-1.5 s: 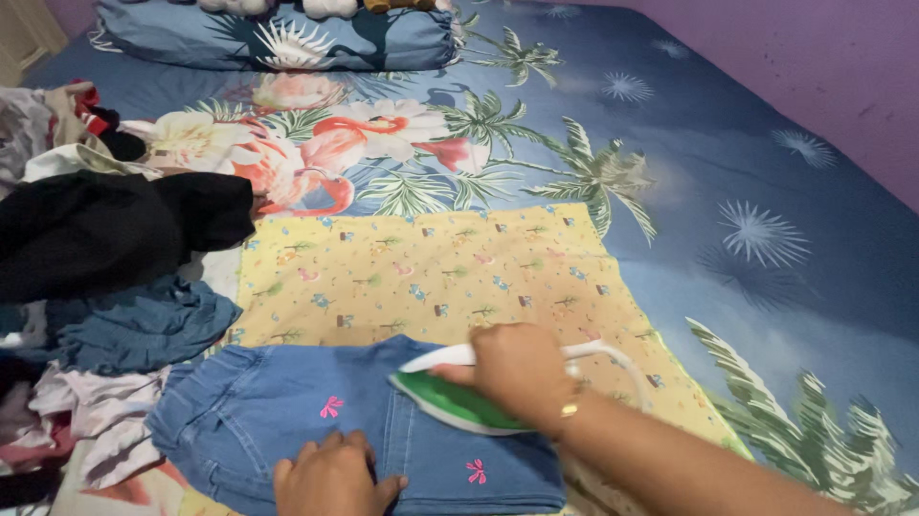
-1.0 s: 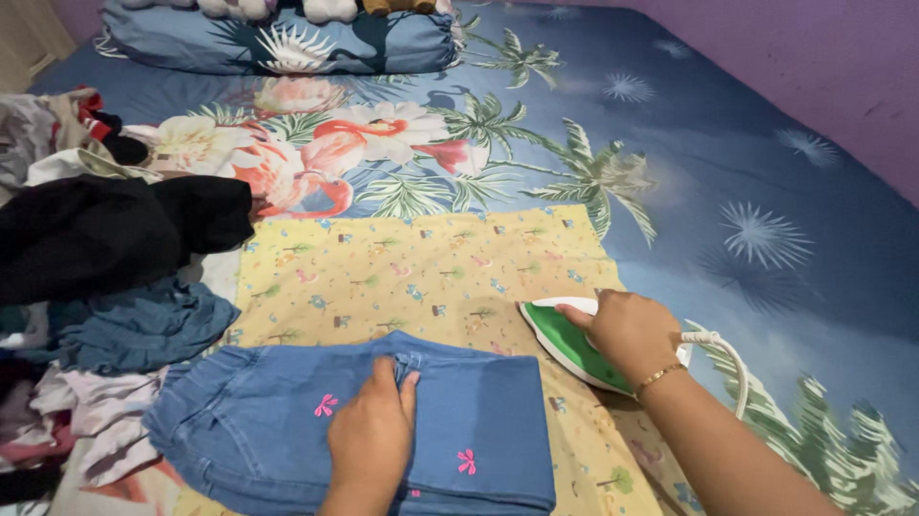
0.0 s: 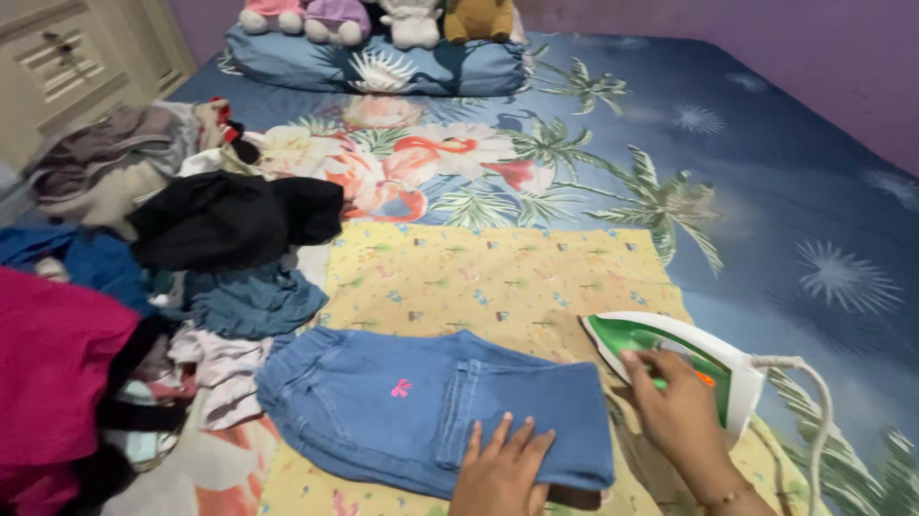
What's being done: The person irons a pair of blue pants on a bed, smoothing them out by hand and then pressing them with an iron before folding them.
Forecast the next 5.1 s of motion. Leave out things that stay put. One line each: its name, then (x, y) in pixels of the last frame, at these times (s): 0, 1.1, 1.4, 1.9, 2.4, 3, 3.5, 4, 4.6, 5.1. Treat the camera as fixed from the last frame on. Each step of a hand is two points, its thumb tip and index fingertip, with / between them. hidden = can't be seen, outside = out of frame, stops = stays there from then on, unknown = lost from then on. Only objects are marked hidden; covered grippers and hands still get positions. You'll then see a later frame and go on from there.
blue denim pants with pink bows: (431, 409) (375, 414) (379, 413) (389, 407) (399, 415) (491, 372) (483, 378) (481, 368) (477, 376) (471, 412)
green and white iron: (675, 370) (660, 366) (660, 366) (660, 366) (660, 366) (666, 369) (561, 359) (537, 402) (552, 406) (430, 348)
left hand: (543, 483)/(546, 432) (430, 467)/(397, 436) (408, 459)/(383, 440) (450, 441)/(406, 344) (459, 454)/(407, 336) (468, 410)/(417, 352) (436, 431)/(430, 452) (403, 420)/(401, 454) (429, 438)/(400, 431) (437, 464)/(405, 437)
right hand: (633, 362)/(635, 359) (436, 353)/(446, 352) (445, 353)/(455, 339) (409, 485)/(436, 365) (458, 421)/(472, 389) (638, 332)/(670, 310) (544, 353)/(586, 337) (517, 419)/(561, 386) (522, 407)/(567, 380) (392, 352)/(438, 330)

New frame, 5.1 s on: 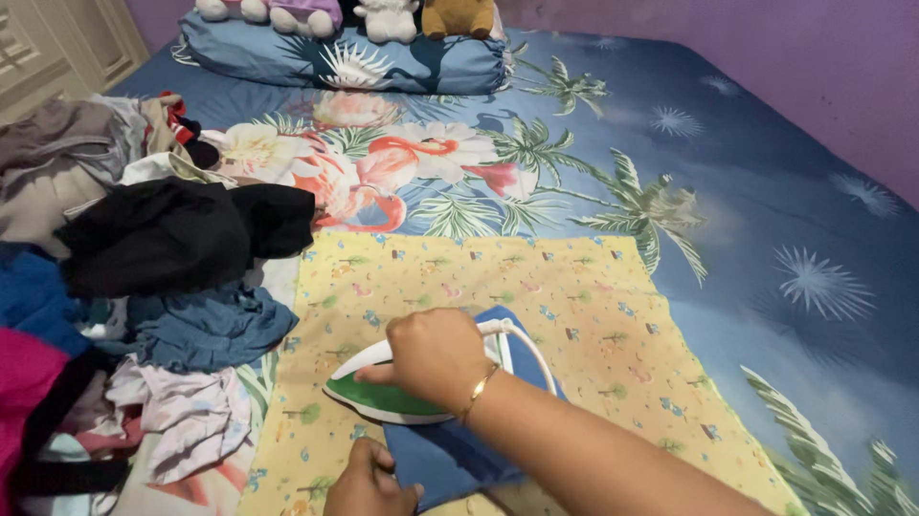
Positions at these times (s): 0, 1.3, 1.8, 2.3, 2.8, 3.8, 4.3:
blue denim pants with pink bows: (452, 437) (421, 297) (442, 391) (442, 391) (442, 391) (444, 377) (442, 381)
green and white iron: (409, 380) (621, 393) (620, 385) (508, 411) (567, 354) (581, 361) (581, 361)
left hand: (416, 494)/(381, 465) (485, 323)/(485, 286) (417, 460)/(401, 463) (397, 405)/(396, 374) (404, 394)/(402, 377) (478, 479)/(452, 404) (482, 476)/(438, 420)
right hand: (366, 381)/(417, 353) (580, 339)/(626, 358) (578, 334)/(623, 354) (468, 382)/(517, 373) (535, 321)/(577, 320) (447, 404)/(458, 399) (443, 396)/(437, 363)

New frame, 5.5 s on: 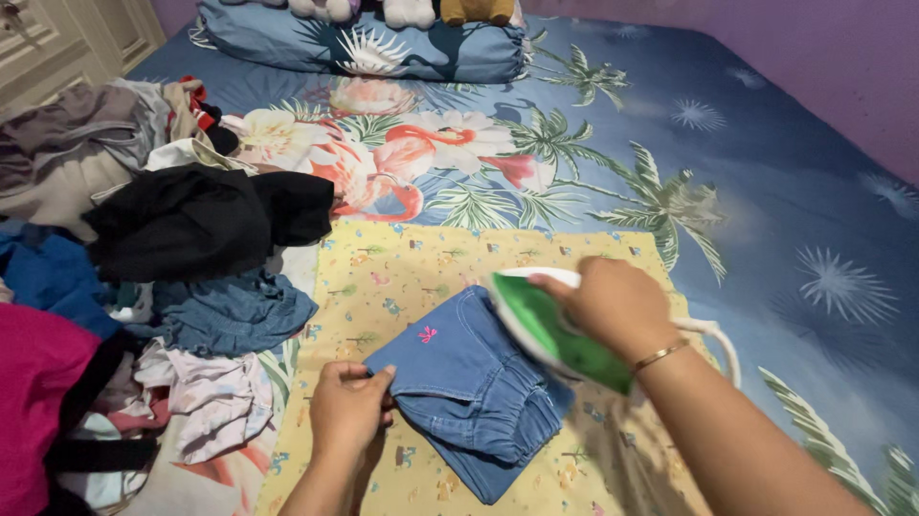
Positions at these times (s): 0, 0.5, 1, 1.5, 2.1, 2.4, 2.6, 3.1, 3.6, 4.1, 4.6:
blue denim pants with pink bows: (471, 387) (451, 408) (450, 386) (463, 384) (444, 378) (444, 378) (463, 393) stops
green and white iron: (572, 327) (451, 346) (460, 337) (497, 302) (388, 382) (476, 393) (540, 394) (533, 409) (585, 378) (484, 296) (569, 344)
left hand: (393, 371)/(367, 370) (385, 377)/(359, 373) (387, 380)/(368, 355) (394, 382)/(379, 356) (300, 298)/(296, 303) (344, 318)/(346, 302) (401, 368)/(410, 341) (421, 366)/(406, 356) (446, 362)/(417, 330) (505, 431)/(421, 331) (502, 439)/(417, 331)
right hand: (533, 288)/(583, 303) (414, 318)/(461, 317) (433, 326)/(474, 311) (468, 264)/(508, 270) (335, 361)/(386, 347) (434, 377)/(483, 357) (510, 391)/(549, 366) (515, 437)/(545, 395) (550, 354)/(592, 358) (448, 270)/(487, 276) (536, 315)/(580, 323)

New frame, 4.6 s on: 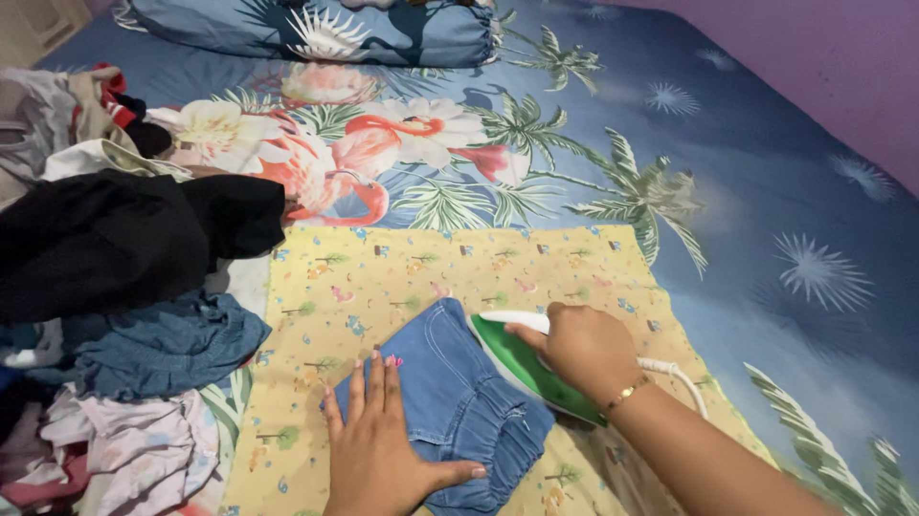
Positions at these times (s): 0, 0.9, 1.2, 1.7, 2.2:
green and white iron: (549, 363) (627, 451) (637, 463) (526, 352) (594, 341)
left hand: (480, 473)/(383, 355) (477, 480)/(380, 357) (511, 431)/(415, 332) (519, 462)/(429, 338) (435, 368)/(378, 333)
right hand: (512, 329)/(559, 333) (593, 420)/(644, 418) (595, 430)/(643, 426) (490, 322)/(535, 327) (551, 336)/(581, 309)

